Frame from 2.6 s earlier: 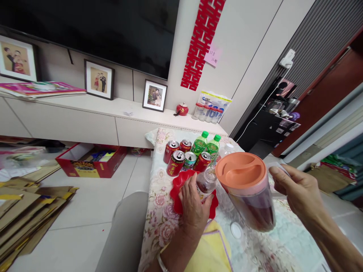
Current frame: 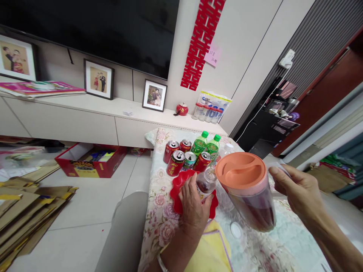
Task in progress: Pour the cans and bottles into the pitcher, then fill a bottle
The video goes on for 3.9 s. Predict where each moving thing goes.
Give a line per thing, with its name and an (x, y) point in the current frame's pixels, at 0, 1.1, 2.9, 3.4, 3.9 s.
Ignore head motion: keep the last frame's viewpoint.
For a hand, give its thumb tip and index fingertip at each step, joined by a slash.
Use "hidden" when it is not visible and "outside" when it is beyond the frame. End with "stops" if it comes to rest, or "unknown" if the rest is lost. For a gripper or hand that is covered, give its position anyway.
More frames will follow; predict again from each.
clear pitcher with orange lid: (248, 192) (245, 190) (255, 169) stops
small clear plastic bottle: (205, 184) (204, 185) (198, 188) stops
white bottle cap: (236, 230) (236, 230) hidden (251, 204) (233, 174)
left hand: (204, 192)/(196, 174) (205, 191)/(196, 174) (197, 194)/(188, 176) stops

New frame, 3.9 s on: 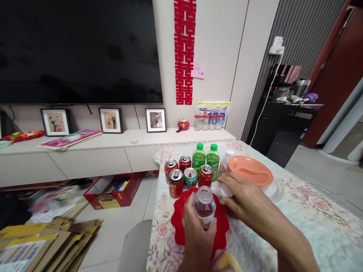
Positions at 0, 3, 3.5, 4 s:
white bottle cap: (225, 190) (203, 195) (203, 194) (206, 194)
right hand: (228, 193)/(216, 184) (209, 198)/(193, 188) (210, 199)/(193, 191) (206, 200)/(192, 190)

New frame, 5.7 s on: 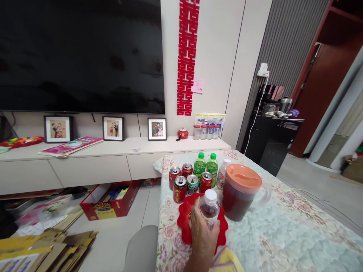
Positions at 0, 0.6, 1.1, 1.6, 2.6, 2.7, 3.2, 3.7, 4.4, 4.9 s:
small clear plastic bottle: (209, 212) (211, 213) (210, 215) (210, 214) (206, 211) (205, 211) (201, 211) (204, 211) (205, 210) (201, 210)
white bottle cap: (211, 196) (213, 198) (212, 201) (212, 200) (208, 201) (207, 200) (201, 198) (206, 199) (207, 199) (203, 197)
yellow cloth: (228, 261) (229, 236) (229, 216) (226, 214) (223, 219) (221, 219) (218, 224) (219, 222) (220, 222) (216, 225)
left hand: (212, 222)/(199, 200) (214, 224)/(202, 201) (221, 220)/(204, 202) (217, 222)/(204, 203) (206, 214)/(197, 200) (206, 213)/(197, 202) (206, 210)/(193, 197) (201, 211)/(195, 199) stops

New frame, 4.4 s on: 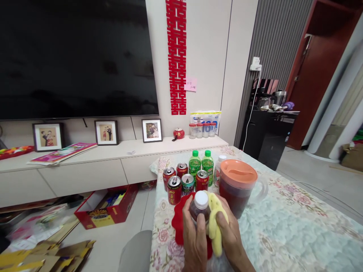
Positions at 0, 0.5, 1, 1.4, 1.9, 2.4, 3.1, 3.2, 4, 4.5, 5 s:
yellow cloth: (216, 221) (212, 225) (212, 224) (211, 226) (212, 225) (214, 227) (211, 227) (212, 227) (211, 221) (206, 213) (213, 209)
right hand: (218, 212)/(210, 196) (211, 209)/(204, 201) (213, 210)/(205, 199) (211, 210)/(204, 201) (213, 209)/(204, 201) (215, 217)/(210, 200) (212, 210)/(204, 202) (214, 217)/(208, 201) (213, 210)/(207, 195) (197, 188)/(197, 198) (195, 185)/(199, 190)

